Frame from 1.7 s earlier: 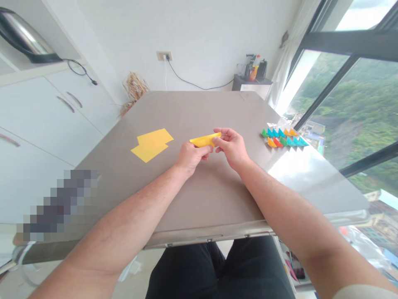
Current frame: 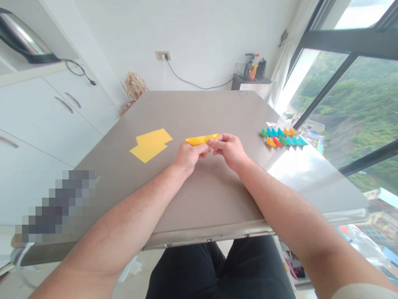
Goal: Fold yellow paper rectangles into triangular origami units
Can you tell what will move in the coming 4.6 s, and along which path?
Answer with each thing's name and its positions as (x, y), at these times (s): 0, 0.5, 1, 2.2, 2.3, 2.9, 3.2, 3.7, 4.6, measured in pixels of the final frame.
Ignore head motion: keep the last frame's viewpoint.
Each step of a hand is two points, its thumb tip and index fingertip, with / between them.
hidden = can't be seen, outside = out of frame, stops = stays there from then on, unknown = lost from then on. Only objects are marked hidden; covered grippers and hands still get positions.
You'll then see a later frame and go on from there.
folded yellow paper: (203, 140) (202, 140) (203, 138) (206, 131) (207, 132) (208, 134) (206, 132) (200, 130) (204, 142)
left hand: (210, 147)/(210, 145) (209, 147)/(208, 145) (206, 147)/(205, 148) (203, 140)/(201, 145) (200, 138)/(199, 141) (208, 142)/(204, 149) (206, 141)/(201, 148) (202, 137)/(200, 144) (205, 143)/(201, 139)
right hand: (208, 141)/(219, 146) (210, 141)/(216, 146) (211, 151)/(215, 152) (210, 145)/(214, 148) (212, 144)/(216, 147) (208, 147)/(209, 149) (206, 145)/(212, 149) (207, 137)/(216, 146) (213, 144)/(214, 143)

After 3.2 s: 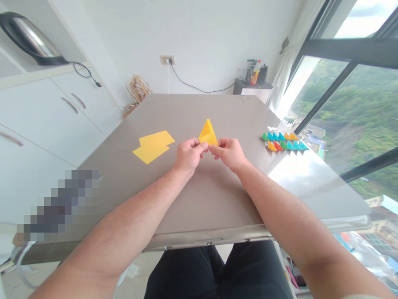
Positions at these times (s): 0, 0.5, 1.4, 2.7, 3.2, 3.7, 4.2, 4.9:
folded yellow paper: (208, 135) (202, 133) (206, 145) (210, 148) (211, 150) (211, 152) (211, 150) (210, 149)
left hand: (208, 144)/(204, 150) (204, 140)/(202, 147) (207, 146)/(203, 141) (211, 147)/(208, 142) (209, 149)/(208, 146) (210, 150)/(206, 147) (209, 149)/(206, 145) (207, 146)/(205, 144)
right hand: (208, 148)/(214, 152) (209, 140)/(218, 149) (215, 147)/(216, 146) (216, 146)/(213, 145) (215, 151)/(217, 147) (217, 150)/(216, 148) (218, 147)/(213, 145) (218, 148)/(217, 144)

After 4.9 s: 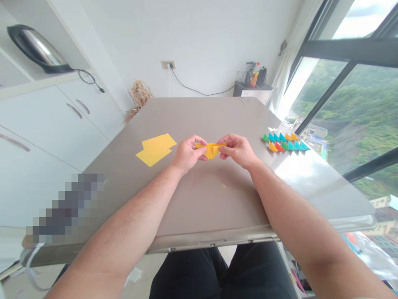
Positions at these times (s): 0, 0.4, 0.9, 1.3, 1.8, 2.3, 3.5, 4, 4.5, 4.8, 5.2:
right hand: (220, 149)/(218, 146) (218, 150)/(215, 149) (217, 149)/(215, 148) (218, 149)/(216, 148) (223, 139)/(228, 140) (215, 148)/(217, 151) (215, 152)/(213, 149) (215, 150)/(216, 149) (213, 149)/(216, 150) (212, 146)/(218, 149) (213, 146)/(214, 148)

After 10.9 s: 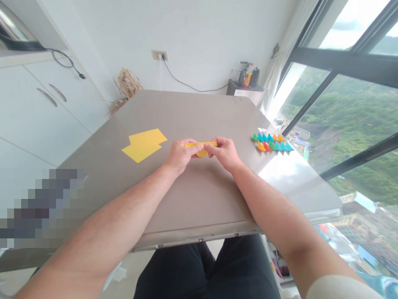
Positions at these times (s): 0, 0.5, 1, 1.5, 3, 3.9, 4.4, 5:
left hand: (205, 144)/(201, 148) (204, 144)/(200, 148) (202, 144)/(198, 146) (203, 145)/(200, 147) (205, 145)/(201, 147) (198, 139)/(195, 143) (194, 137)/(193, 140) (193, 136)/(193, 139)
right hand: (205, 147)/(208, 149) (205, 146)/(210, 149) (207, 143)/(210, 150) (206, 146)/(208, 148) (203, 147)/(206, 150) (210, 144)/(212, 146) (210, 142)/(214, 145) (211, 138)/(218, 142)

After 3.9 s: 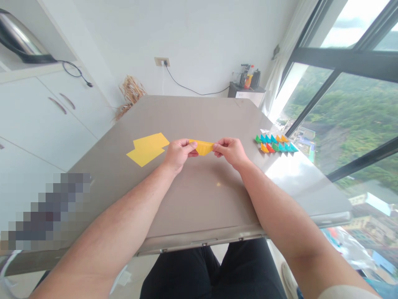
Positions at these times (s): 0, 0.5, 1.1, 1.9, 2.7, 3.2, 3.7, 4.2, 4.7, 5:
folded yellow paper: (202, 148) (202, 145) (205, 144) (200, 138) (206, 152) (206, 151) (207, 151) (206, 151) (206, 150) (205, 148)
left hand: (200, 142)/(198, 146) (197, 140)/(196, 143) (196, 139)/(196, 142) (207, 148)/(208, 150) (203, 149)/(199, 146) (201, 148)/(200, 144) (200, 148)/(198, 145) (199, 147)/(197, 145) (203, 145)/(200, 145) (202, 145)/(199, 145)
right hand: (213, 147)/(215, 149) (213, 145)/(217, 148) (213, 140)/(220, 145) (200, 145)/(201, 141) (211, 148)/(209, 147) (212, 149)/(208, 144) (215, 150)/(210, 146) (215, 150)/(211, 147) (211, 147)/(207, 141) (211, 149)/(210, 147)

